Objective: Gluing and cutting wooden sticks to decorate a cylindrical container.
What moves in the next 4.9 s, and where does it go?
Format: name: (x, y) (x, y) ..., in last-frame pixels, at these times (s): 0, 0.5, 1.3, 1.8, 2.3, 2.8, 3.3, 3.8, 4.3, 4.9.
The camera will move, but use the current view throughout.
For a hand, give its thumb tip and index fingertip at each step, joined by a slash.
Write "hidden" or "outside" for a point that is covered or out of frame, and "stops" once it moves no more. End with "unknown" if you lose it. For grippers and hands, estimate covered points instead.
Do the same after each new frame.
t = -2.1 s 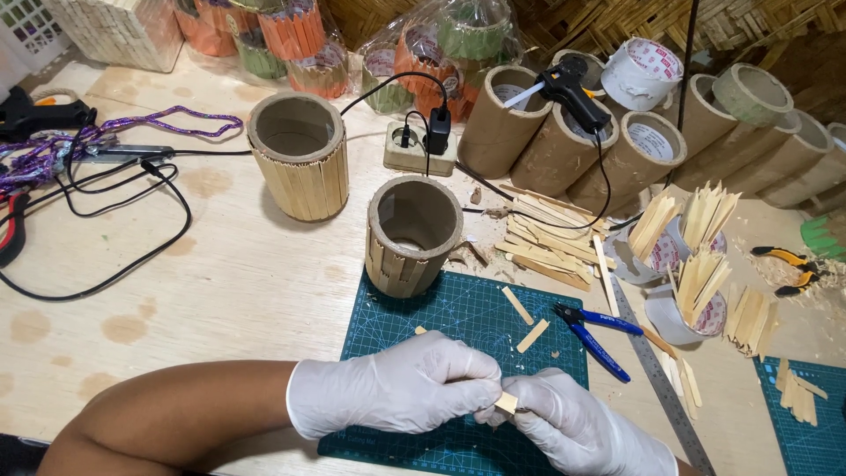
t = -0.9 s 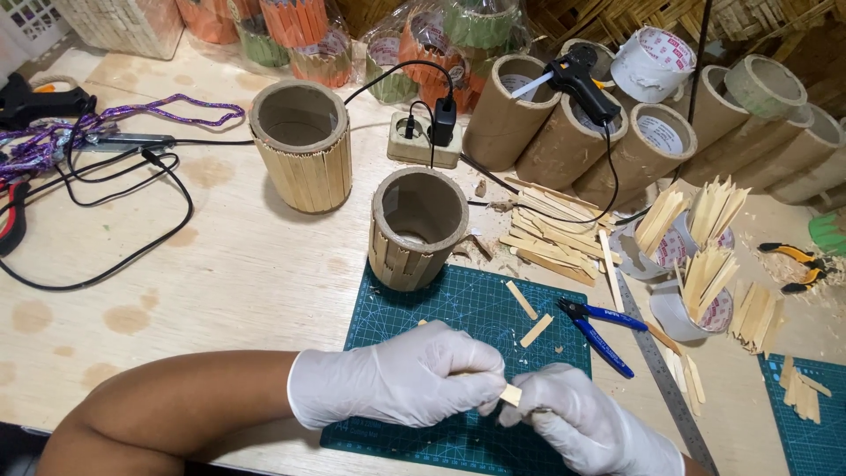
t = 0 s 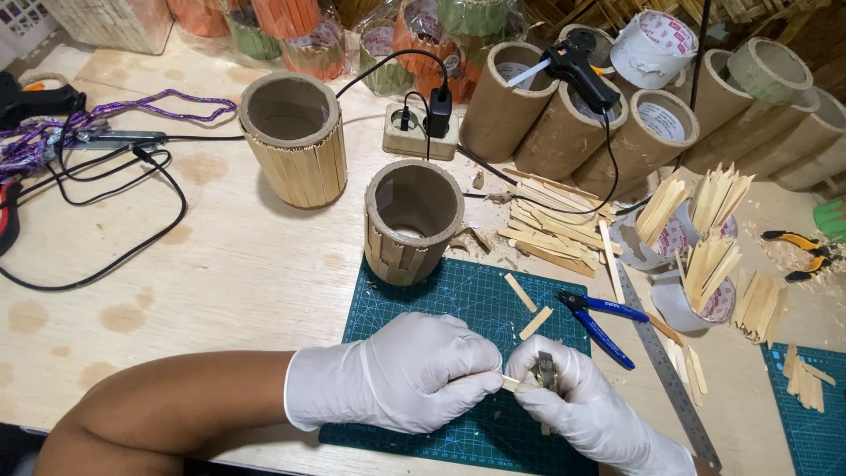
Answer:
short wooden stick with notched end: (509, 383) (507, 381) (501, 363) (503, 369) (506, 374) (502, 360) (503, 367) (503, 367) (504, 369) (504, 374)
small metal nail clipper: (545, 377) (543, 379) (525, 380) (525, 382) (525, 381) (532, 370) (524, 376) (522, 378) (522, 378) (520, 385)
left hand: (496, 382)/(484, 379) (496, 377)/(479, 380) (490, 363)/(465, 365) (492, 370)/(467, 372) (497, 367)/(471, 376) (498, 355)/(481, 378) (494, 360)/(478, 387) (496, 360)/(481, 387) (497, 361)/(481, 390) (494, 366)/(480, 396)
right hand: (514, 384)/(514, 388) (513, 385)/(514, 385) (514, 386)/(499, 379) (515, 386)/(501, 385) (512, 383)/(495, 383) (524, 375)/(503, 360) (515, 378)/(496, 374) (512, 378)/(484, 374) (507, 377)/(485, 375) (504, 382)/(481, 380)

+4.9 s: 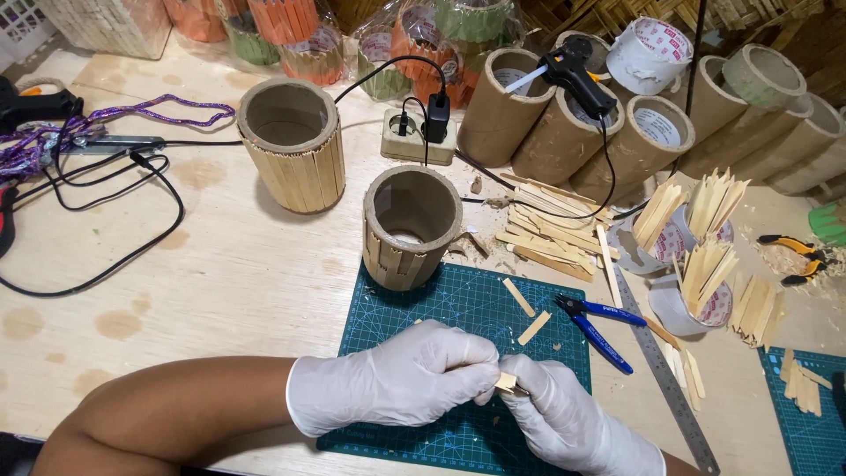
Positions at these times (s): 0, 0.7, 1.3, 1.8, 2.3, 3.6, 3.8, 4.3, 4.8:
short wooden stick with notched end: (504, 381) (503, 386) (503, 388) (504, 387) (503, 387) (503, 392) (502, 392) stops
right hand: (504, 389)/(481, 387) (501, 393)/(480, 395) (501, 397)/(483, 394) (533, 409)/(518, 401) (519, 397)/(487, 393) (507, 399)/(486, 403) (503, 398)/(480, 406) (500, 400)/(488, 411) (500, 404)/(473, 404)

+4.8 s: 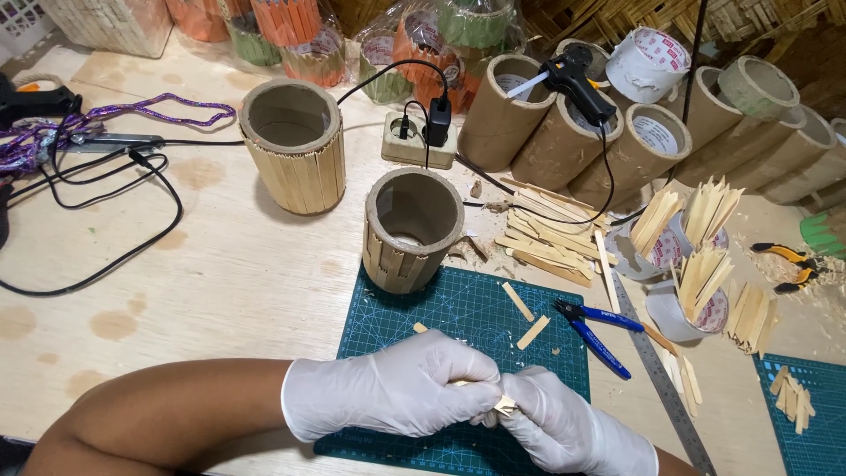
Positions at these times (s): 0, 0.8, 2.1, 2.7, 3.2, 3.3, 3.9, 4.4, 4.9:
short wooden stick with notched end: (502, 403) (504, 376) (502, 373) (502, 374) (500, 376) (501, 379) (501, 382) stops
small metal nail clipper: (516, 399) (523, 385) (514, 382) (519, 380) (516, 384) (516, 385) (515, 389) (524, 388) (522, 389)
left hand: (494, 394)/(485, 421) (492, 374)/(461, 379) (492, 366)/(477, 396) (493, 367)/(476, 398) (490, 369)/(477, 401) (491, 371)/(476, 401) (492, 374)/(477, 402) (492, 373)/(474, 402) (496, 377)/(458, 391)
right hand: (501, 409)/(474, 409) (533, 386)/(507, 381) (507, 382)/(483, 379) (502, 379)/(484, 380) (500, 383)/(482, 387) (498, 383)/(483, 389) (496, 385)/(482, 394) (522, 390)/(506, 396) (512, 392)/(492, 397)

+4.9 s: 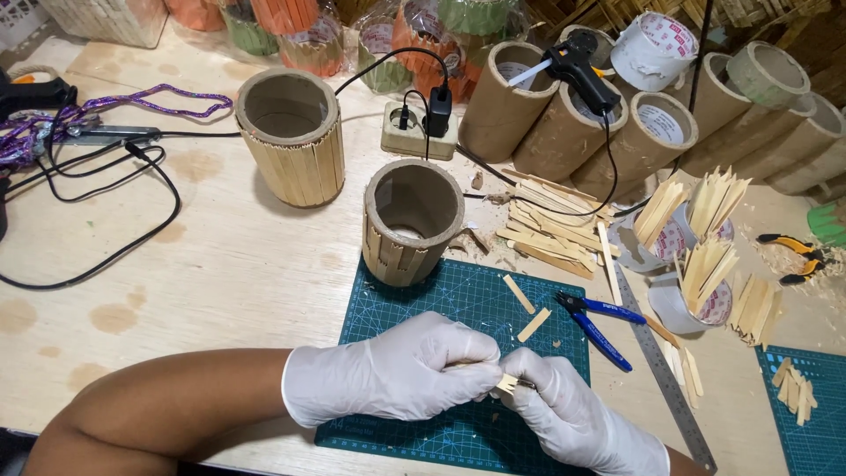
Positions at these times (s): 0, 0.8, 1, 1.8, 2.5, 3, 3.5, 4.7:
short wooden stick with notched end: (505, 382) (502, 389) (500, 392) (497, 397) (497, 396) (501, 399) (502, 367) (504, 377)
small metal nail clipper: (525, 383) (520, 390) (519, 394) (512, 399) (504, 404) (540, 412) (522, 373) (523, 382)
left hand: (498, 373)/(460, 386) (494, 380)/(462, 397) (496, 380)/(464, 400) (489, 386)/(460, 404) (492, 385)/(469, 408) (493, 389)/(452, 393) (493, 368)/(465, 368) (494, 373)/(476, 378)
right hand: (514, 387)/(494, 391) (507, 395)/(498, 401) (506, 396)/(499, 404) (501, 403)/(485, 408) (495, 403)/(470, 401) (534, 420)/(522, 426) (530, 376)/(509, 370) (528, 372)/(502, 380)

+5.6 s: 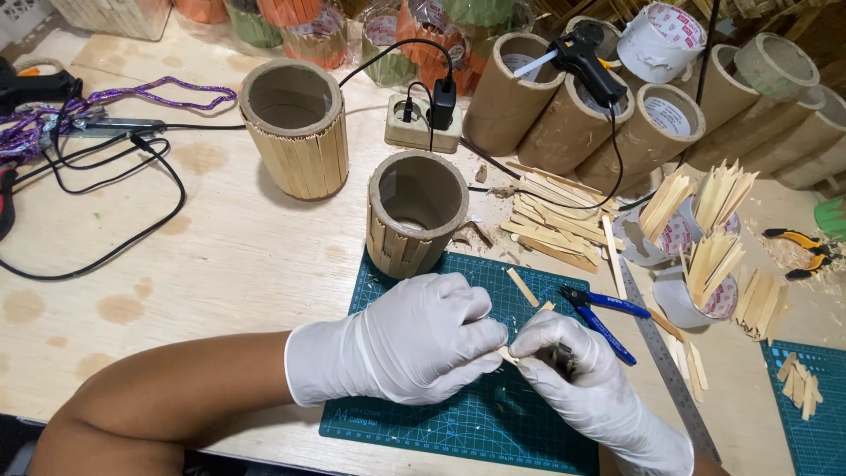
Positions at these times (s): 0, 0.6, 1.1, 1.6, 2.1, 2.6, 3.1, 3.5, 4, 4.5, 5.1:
short wooden stick with notched end: (506, 354) (502, 346) (500, 347) (503, 336) (514, 339) (496, 323) (477, 308) (463, 296) stops
short flat wooden stick: (545, 308) (545, 308) (545, 308) (545, 308) (545, 308) (537, 313) (533, 317) (490, 335) (500, 320) (506, 327) (506, 325)
small metal nail clipper: (560, 357) (565, 350) (547, 367) (555, 375) (570, 355) (561, 324) (555, 305) (547, 345) hidden hidden hidden
left hand: (502, 359)/(480, 341) (502, 352)/(481, 338) (502, 348)/(476, 341) (502, 344)/(481, 330) (501, 345)/(504, 323) (505, 347)/(532, 302) (495, 350)/(509, 348) (494, 351)/(498, 347) (494, 329)/(489, 350) (493, 338)/(507, 345) (486, 337)/(486, 342)
right hand: (517, 359)/(515, 354) (524, 342)/(524, 339) (507, 355)/(514, 352) (521, 353)/(525, 361) (535, 349)/(534, 332) (516, 316)/(503, 311) (550, 318)/(552, 308) (514, 356)/(515, 354) (546, 344)/(509, 353) (543, 342)/(511, 357) (543, 351)/(504, 361)

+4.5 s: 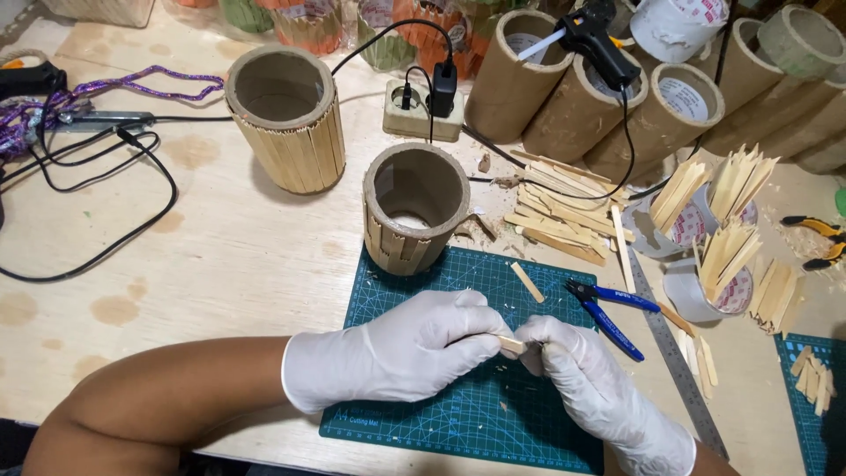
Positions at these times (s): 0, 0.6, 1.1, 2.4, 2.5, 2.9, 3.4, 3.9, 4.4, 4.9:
short flat wooden stick: (509, 344) (508, 338) (508, 339) (510, 359) (509, 360) (509, 362) (507, 362) (507, 362) (505, 366) (505, 369)
left hand: (496, 344)/(512, 350) (488, 342)/(489, 346) (496, 343)/(488, 354) (498, 358)/(494, 392) (497, 358)/(493, 393) (498, 357)/(493, 393) (500, 357)/(492, 393) (499, 358)/(492, 391) (498, 361)/(487, 393) (497, 364)/(487, 395)
right hand: (550, 347)/(515, 360) (549, 358)/(508, 364) (545, 357)/(502, 356) (538, 366)/(496, 383) (538, 366)/(496, 384) (534, 369)/(494, 384) (534, 368)/(491, 382) (534, 368)/(490, 384) (527, 373)/(486, 385) (529, 375)/(487, 386)

